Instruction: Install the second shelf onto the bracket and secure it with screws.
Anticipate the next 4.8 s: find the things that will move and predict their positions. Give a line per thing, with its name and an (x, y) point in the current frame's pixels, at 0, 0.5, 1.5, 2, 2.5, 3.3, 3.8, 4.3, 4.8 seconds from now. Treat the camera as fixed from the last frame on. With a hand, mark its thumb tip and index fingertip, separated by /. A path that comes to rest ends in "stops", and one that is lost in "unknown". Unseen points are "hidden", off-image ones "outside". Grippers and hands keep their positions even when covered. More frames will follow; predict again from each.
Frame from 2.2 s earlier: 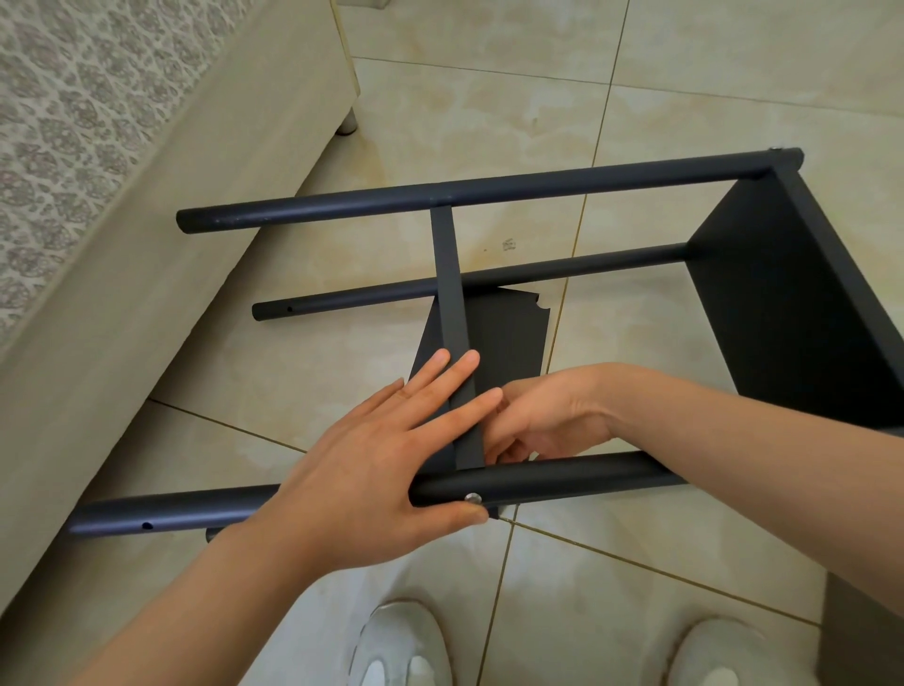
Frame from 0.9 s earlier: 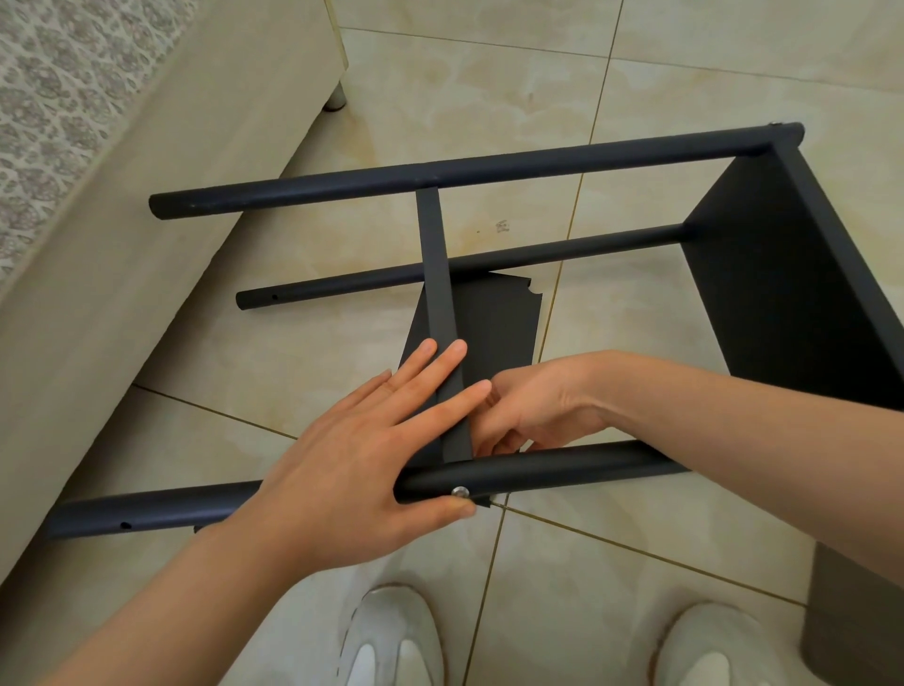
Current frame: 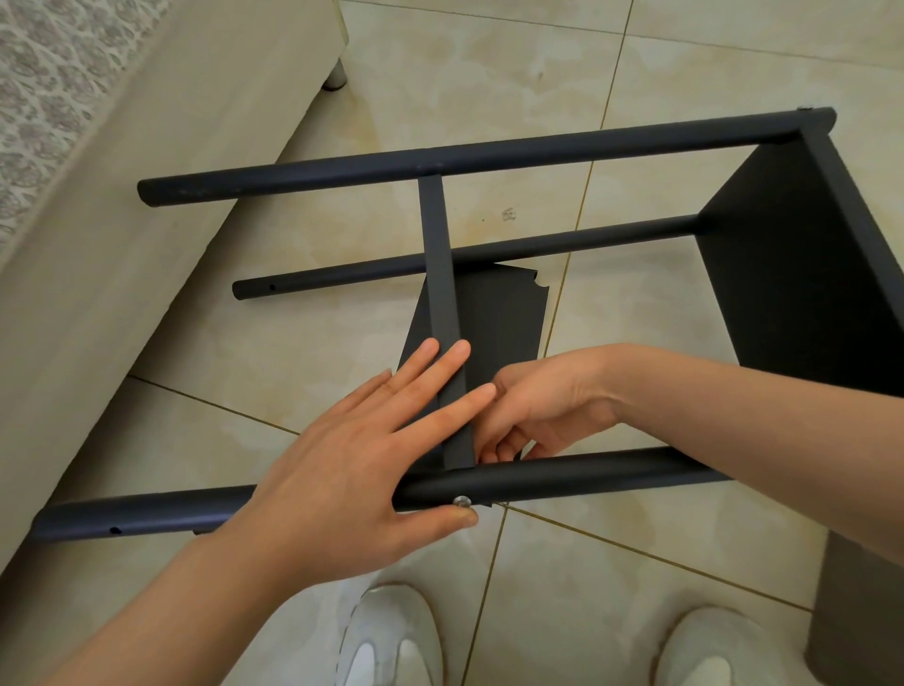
black metal shelf rack: (445, 314) (444, 314) (443, 315) (442, 315) (442, 315) (441, 315) (442, 316) (443, 323) (445, 334)
left hand: (485, 517)/(498, 373) (483, 519)/(502, 376) (482, 514)/(498, 376) (480, 515)/(499, 377) (482, 514)/(498, 375) (480, 513)/(496, 375) (478, 513)/(497, 377) (486, 514)/(485, 372) (405, 561)/(395, 533)
right hand: (470, 454)/(459, 467) (471, 459)/(453, 471) (471, 459)/(455, 472) (464, 460)/(447, 473) (465, 460)/(440, 471) (468, 460)/(449, 472) (471, 459)/(451, 474) (492, 465)/(476, 470) (516, 484)/(490, 455)

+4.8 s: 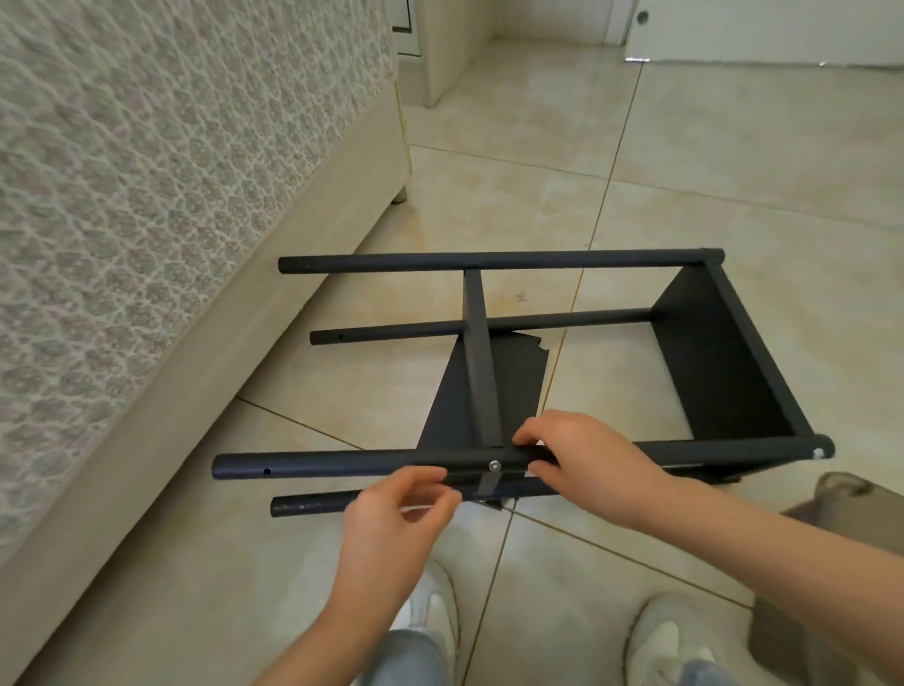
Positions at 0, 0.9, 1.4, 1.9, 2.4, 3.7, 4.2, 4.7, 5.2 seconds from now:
black metal shelf rack: (482, 361) (495, 344) (574, 270) (788, 208) outside outside outside outside outside
left hand: (452, 493)/(448, 472) (437, 382)/(420, 371) (552, 177)/(522, 161) (866, 52)/outside outside (804, 133)/(793, 24) (746, 200)/(741, 90) (653, 254)/(650, 166) (645, 333)/(611, 371)
right hand: (522, 458)/(506, 441) (562, 401)/(547, 393) (672, 317)/(660, 286) (775, 390)/(792, 360) outside outside outside outside outside

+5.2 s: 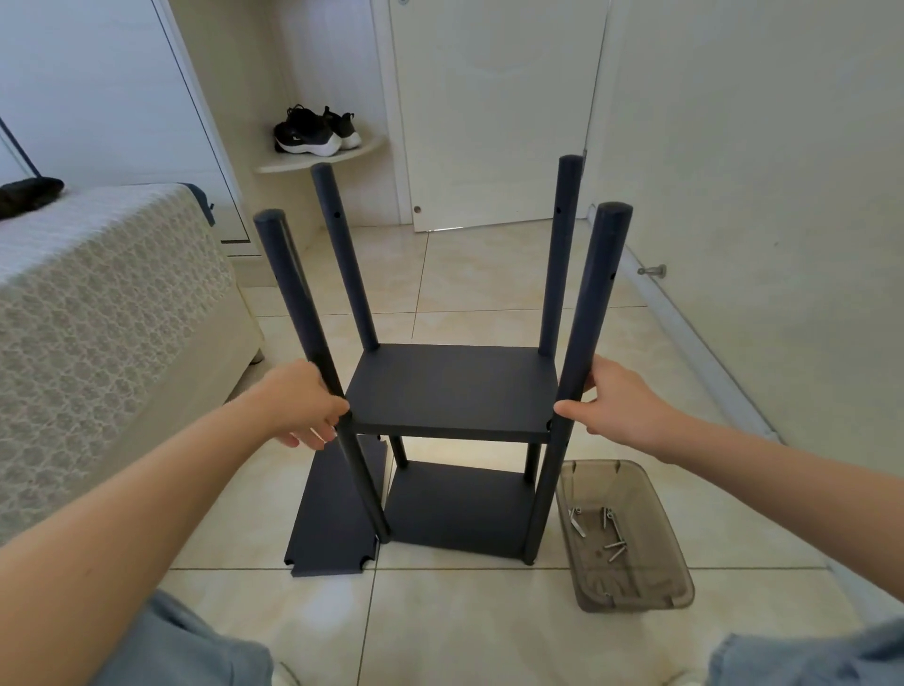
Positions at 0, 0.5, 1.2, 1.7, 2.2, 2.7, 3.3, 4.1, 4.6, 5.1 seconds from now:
left hand: (338, 404)/(330, 423) (528, 450)/(544, 387) (539, 440)/(546, 389) (566, 443)/(544, 399) (567, 440)/(543, 400) (565, 446)/(543, 406) (562, 445)/(540, 407) (573, 452)/(550, 411) (559, 447)/(551, 407) (534, 435)/(531, 443)
right hand: (551, 399)/(559, 365) (555, 395)/(559, 370) (546, 402)/(550, 374) (552, 408)/(554, 379) (599, 500)/(598, 496) (584, 535)/(580, 526) (579, 544)/(573, 525) (588, 525)/(584, 519) (596, 482)/(601, 480) (591, 464)/(594, 463)

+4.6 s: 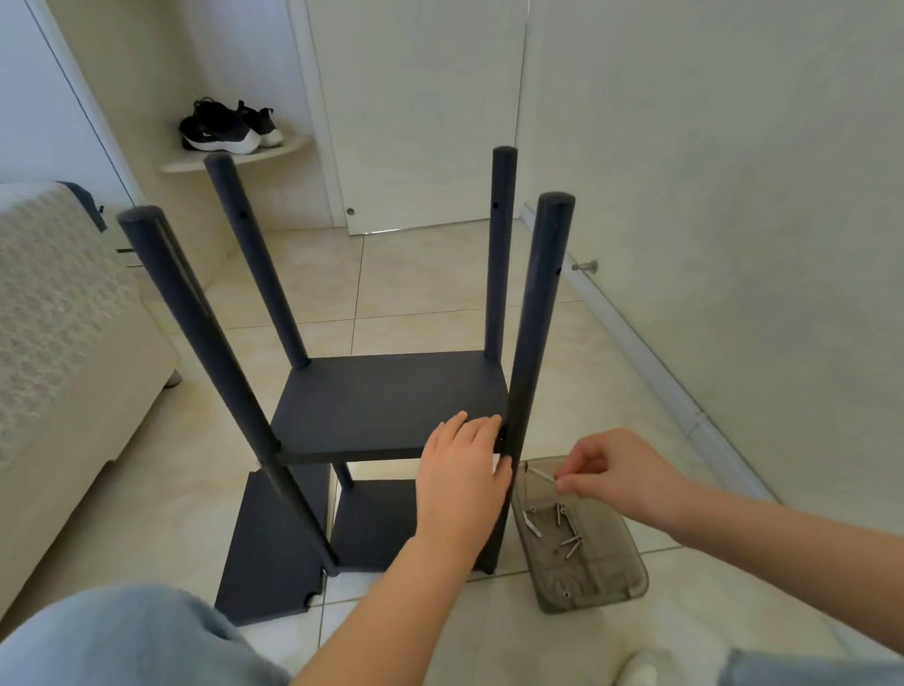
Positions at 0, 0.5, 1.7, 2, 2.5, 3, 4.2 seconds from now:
silver screw: (544, 475) (537, 462) (525, 450) (532, 454) (526, 453) hidden hidden
left hand: (511, 453)/(500, 411) (484, 442)/(482, 451) (487, 436)/(485, 443) (484, 432)/(482, 443) (487, 434)/(485, 444) (487, 438)/(488, 445) (528, 445)/(508, 426)
right hand: (551, 486)/(556, 484) (545, 467)/(548, 467) (525, 450)/(521, 450) (531, 432)/(532, 454) (520, 457)/(513, 411) (516, 447)/(485, 407) (516, 417)/(497, 426)

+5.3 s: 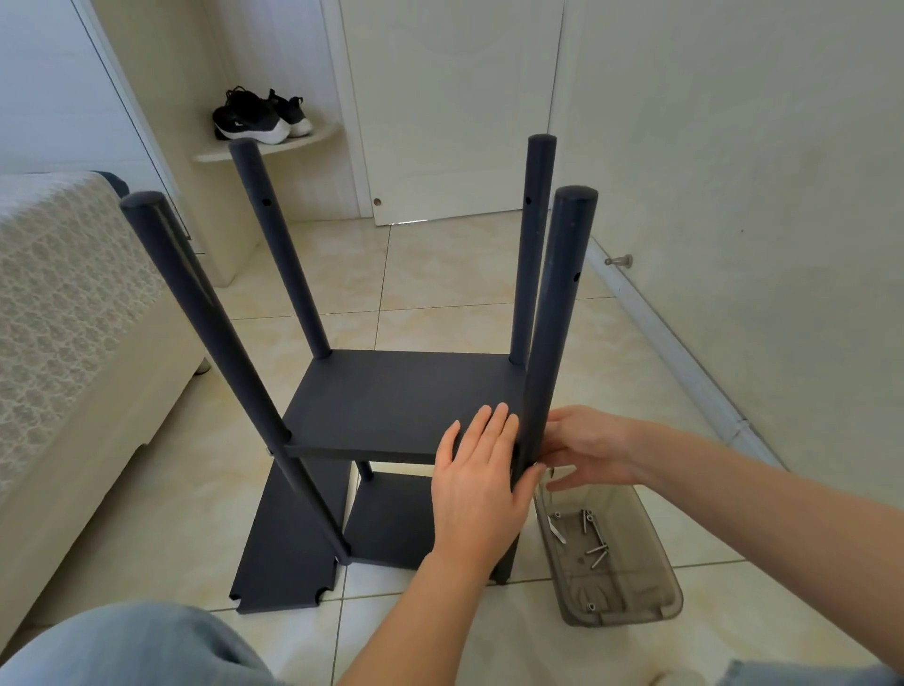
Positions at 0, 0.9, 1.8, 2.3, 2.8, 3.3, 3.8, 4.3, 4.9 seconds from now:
black metal shelf rack: (407, 405) (409, 404) (417, 401) (415, 404) (421, 406) (416, 404) (408, 399) (349, 366) (272, 370)
left hand: (545, 462)/(515, 416) (537, 457)/(504, 424) (539, 459)/(514, 437) (535, 461)/(512, 443) (542, 461)/(514, 445) (542, 456)/(513, 422) (534, 446)/(517, 407) (468, 370)/(445, 332) (352, 335)/(310, 308)
right hand: (526, 435)/(511, 443) (555, 443)/(550, 447) (595, 593)/(591, 578) (599, 580)/(587, 575) (580, 564)/(578, 561) (552, 469)/(545, 474) (520, 458)/(512, 468) (473, 394)/(466, 405) (392, 354)/(391, 369)

